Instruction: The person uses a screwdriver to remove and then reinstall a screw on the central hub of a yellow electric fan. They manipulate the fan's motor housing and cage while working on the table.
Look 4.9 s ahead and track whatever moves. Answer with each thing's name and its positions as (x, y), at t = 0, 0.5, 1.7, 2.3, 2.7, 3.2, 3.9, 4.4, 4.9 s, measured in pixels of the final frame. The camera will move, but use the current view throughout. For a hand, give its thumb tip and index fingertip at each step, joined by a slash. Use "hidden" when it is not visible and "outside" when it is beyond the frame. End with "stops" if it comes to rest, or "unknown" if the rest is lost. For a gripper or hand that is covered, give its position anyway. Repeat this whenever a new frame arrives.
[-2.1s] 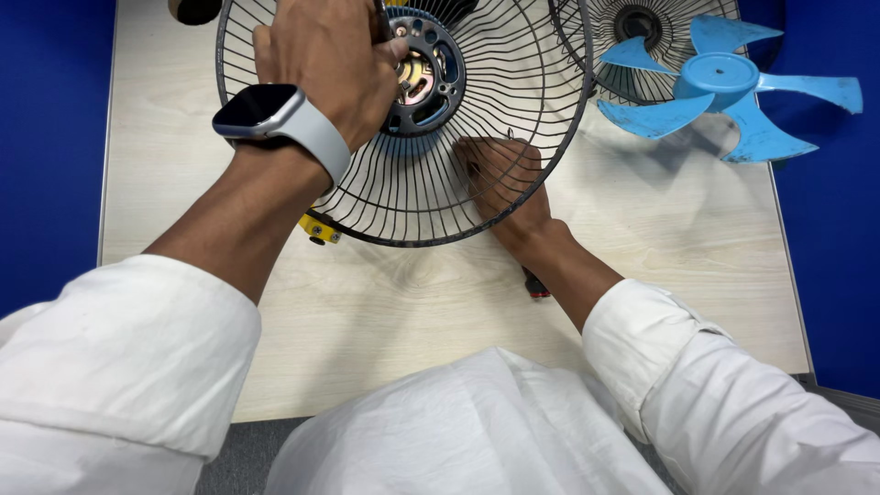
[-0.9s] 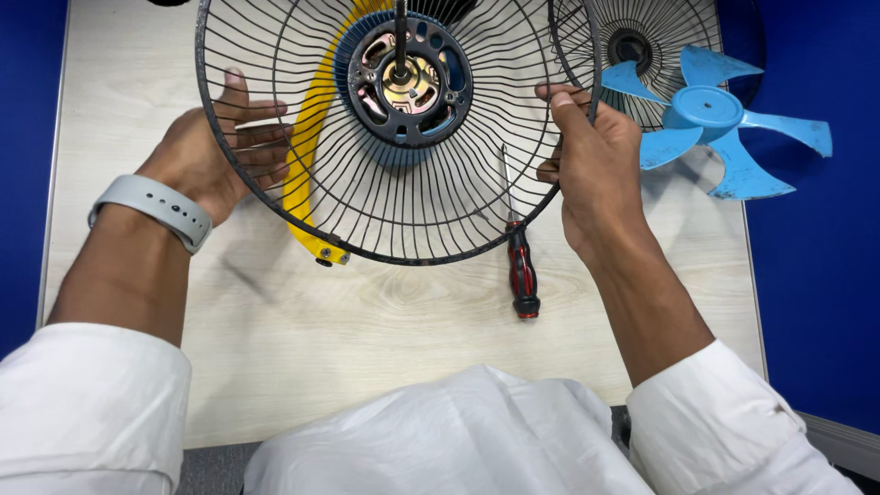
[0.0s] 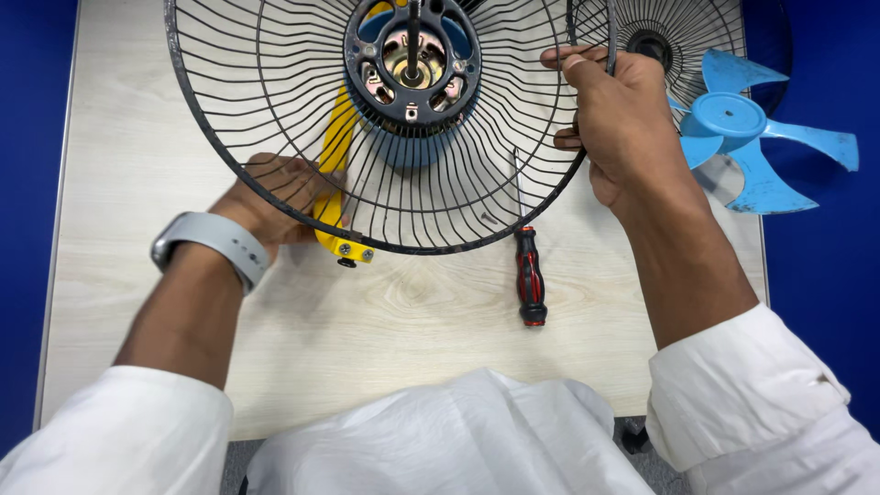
black wire fan cage with slotted hub plate: (408, 58) (402, 67) (394, 61) (390, 71) (393, 72) (396, 73) (414, 79) stops
yellow curved fan bracket: (337, 138) (221, 97) (353, 253) stops
left hand: (332, 156)/(352, 169) (230, 137)/(212, 148) (460, 110)/(393, 23) (464, 112)/(400, 12) (469, 110)/(410, 23) (285, 45)/outside (238, 76)/(263, 71) (293, 101)/(193, 57) (421, 147)/(364, 53)
right hand: (573, 58)/(546, 63) (553, 50)/(536, 62) unknown

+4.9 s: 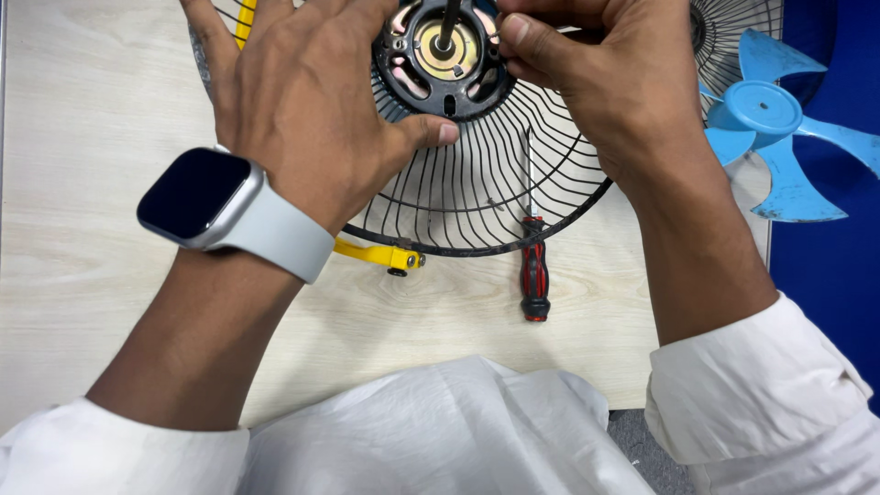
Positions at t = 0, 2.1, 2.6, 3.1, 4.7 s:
black wire fan cage with slotted hub plate: (443, 52) (423, 53) (426, 55) (426, 55) (430, 76)
left hand: (449, 132)/(391, 12) (443, 120)/(382, 19) (441, 118)/(375, 32) (440, 119)/(373, 30) unknown
right hand: (506, 17)/outside (401, 20)/(426, 4) unknown

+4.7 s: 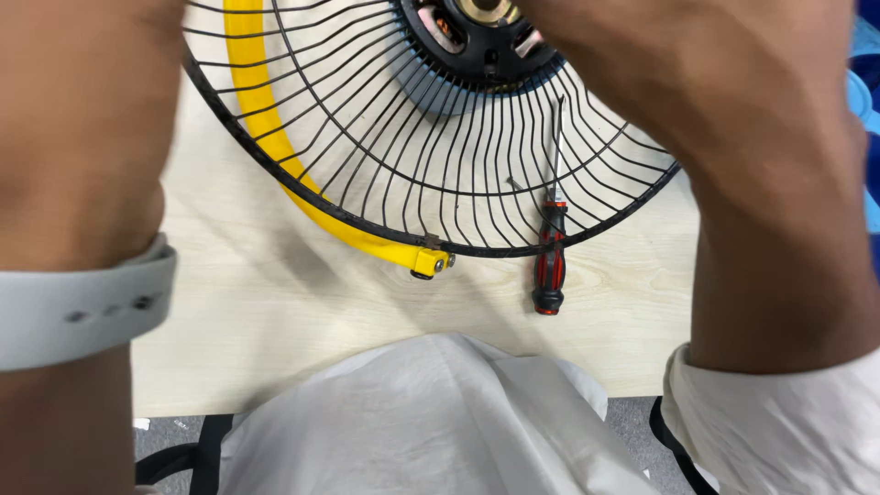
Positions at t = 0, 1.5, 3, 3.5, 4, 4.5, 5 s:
black wire fan cage with slotted hub plate: (474, 28) (453, 5) outside outside outside outside outside
right hand: (518, 13)/(524, 15) (505, 11)/outside outside outside outside outside unknown

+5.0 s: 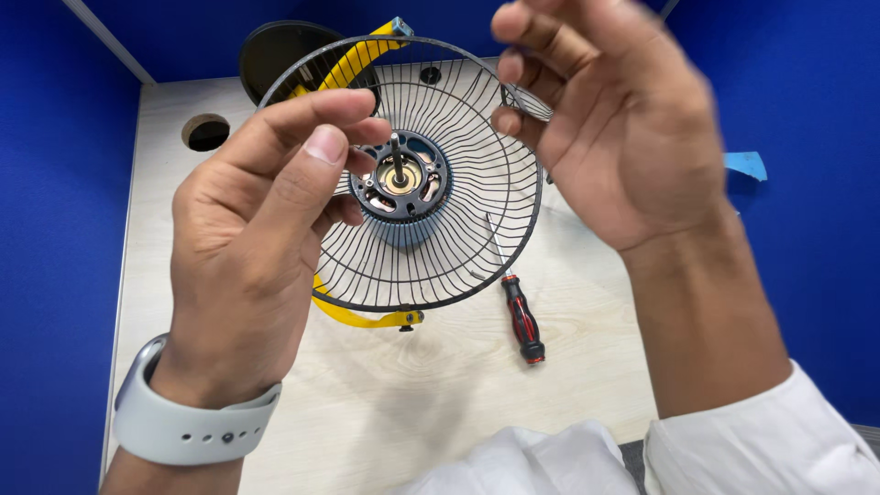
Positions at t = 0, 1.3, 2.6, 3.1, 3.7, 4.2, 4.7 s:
left hand: (326, 153)/(358, 114) (309, 167)/(320, 141) (303, 211)/(295, 185) (310, 209)/(208, 170) (266, 212)/(251, 184) (282, 216)/(254, 186) (290, 218)/(250, 188)
right hand: (604, 30)/(540, 31) (469, 113)/(442, 114) (447, 151)/(441, 135) (400, 180)/(399, 134) (390, 185)/(386, 162) (391, 186)/(383, 164) (418, 165)/(408, 137)

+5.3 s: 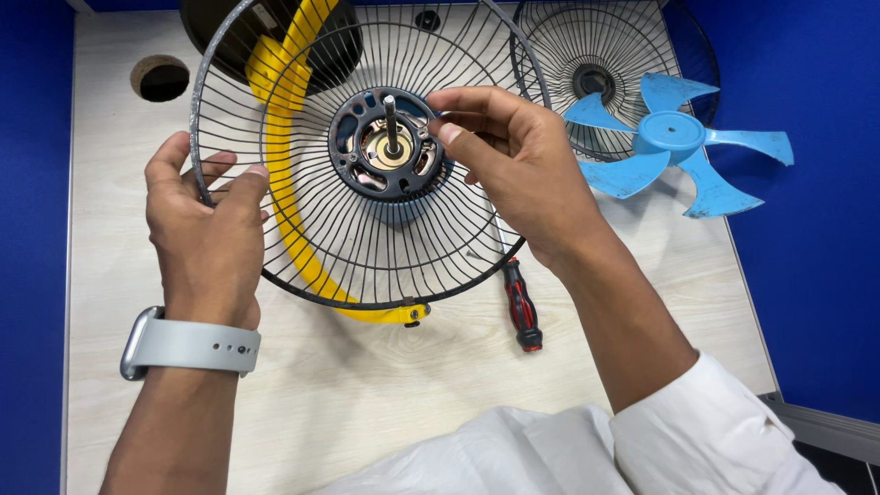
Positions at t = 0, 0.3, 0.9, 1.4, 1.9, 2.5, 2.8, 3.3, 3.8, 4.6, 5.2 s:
black wire fan cage with slotted hub plate: (385, 143) (382, 143) (371, 150) (369, 154) (357, 159) (353, 162) (359, 159) stops
small silver screw: (351, 158) (351, 158) (351, 158) (349, 163) (346, 166) (341, 169) (340, 171) (335, 173) stops
left hand: (261, 176)/(194, 140) (261, 175)/(204, 136) (212, 169)/(200, 118) (209, 168)/(196, 118) (208, 168)/(194, 119) (212, 171)/(190, 120) (221, 178)/(204, 139) (219, 185)/(197, 140) (213, 183)/(191, 132) (211, 183)/(192, 138) (239, 192)/(208, 154)
right hand: (443, 136)/(432, 110) (433, 147)/(422, 116) (401, 161)/(402, 134) (362, 171)/(356, 146) (356, 167)/(353, 154) (353, 172)/(349, 154) (351, 173)/(342, 153) (343, 175)/(338, 153) (348, 176)/(340, 156) (334, 172)/(331, 158) (336, 172)/(344, 160)

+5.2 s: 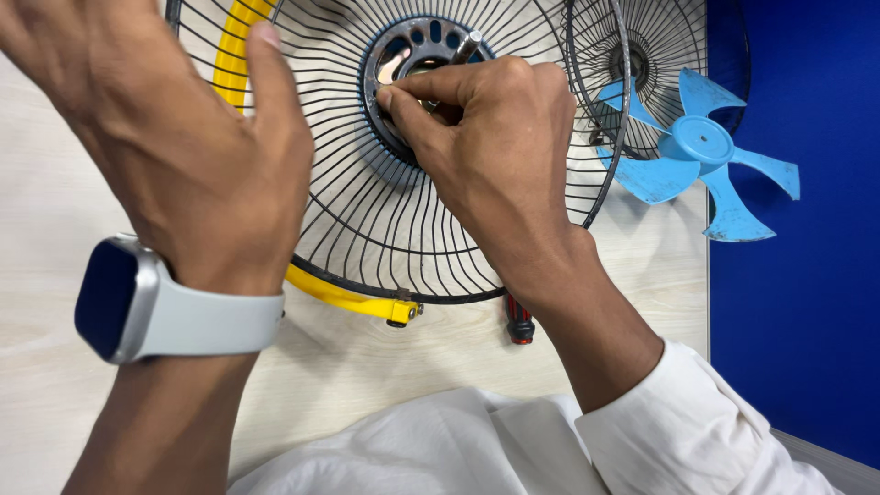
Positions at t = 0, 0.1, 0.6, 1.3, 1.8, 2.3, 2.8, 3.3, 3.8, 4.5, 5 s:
black wire fan cage with slotted hub plate: (424, 87) (424, 87) (426, 76) (444, 80) (455, 86) (446, 91) (436, 95) (433, 98) (437, 101) (439, 97) (431, 84)
red and black screwdriver: (520, 319) (520, 319) (520, 319) (520, 319) (548, 280) (630, 280) (709, 287) (762, 261) outside (726, 122) (675, 179)
left hand: (255, 81)/(222, 9) (310, 97)/(295, 41) (385, 127)/(371, 88) (390, 133)/(386, 99) (397, 130)/(395, 96) (396, 139)/(395, 107) (389, 143)/(380, 109) (386, 149)/(382, 110) (388, 149)/(381, 111) (391, 148)/(386, 100) (223, 126)/(210, 107)
right hand: (391, 87)/(403, 74) (392, 85)/(402, 71) (390, 81)/(399, 62) (672, 121)/(671, 109) (528, 271)/(571, 238) (612, 268)/(615, 238) (667, 267)/(640, 235) (700, 243)/(686, 143) (798, 198)/(871, 72) (621, 102)/(661, 77) (585, 153)/(616, 114)

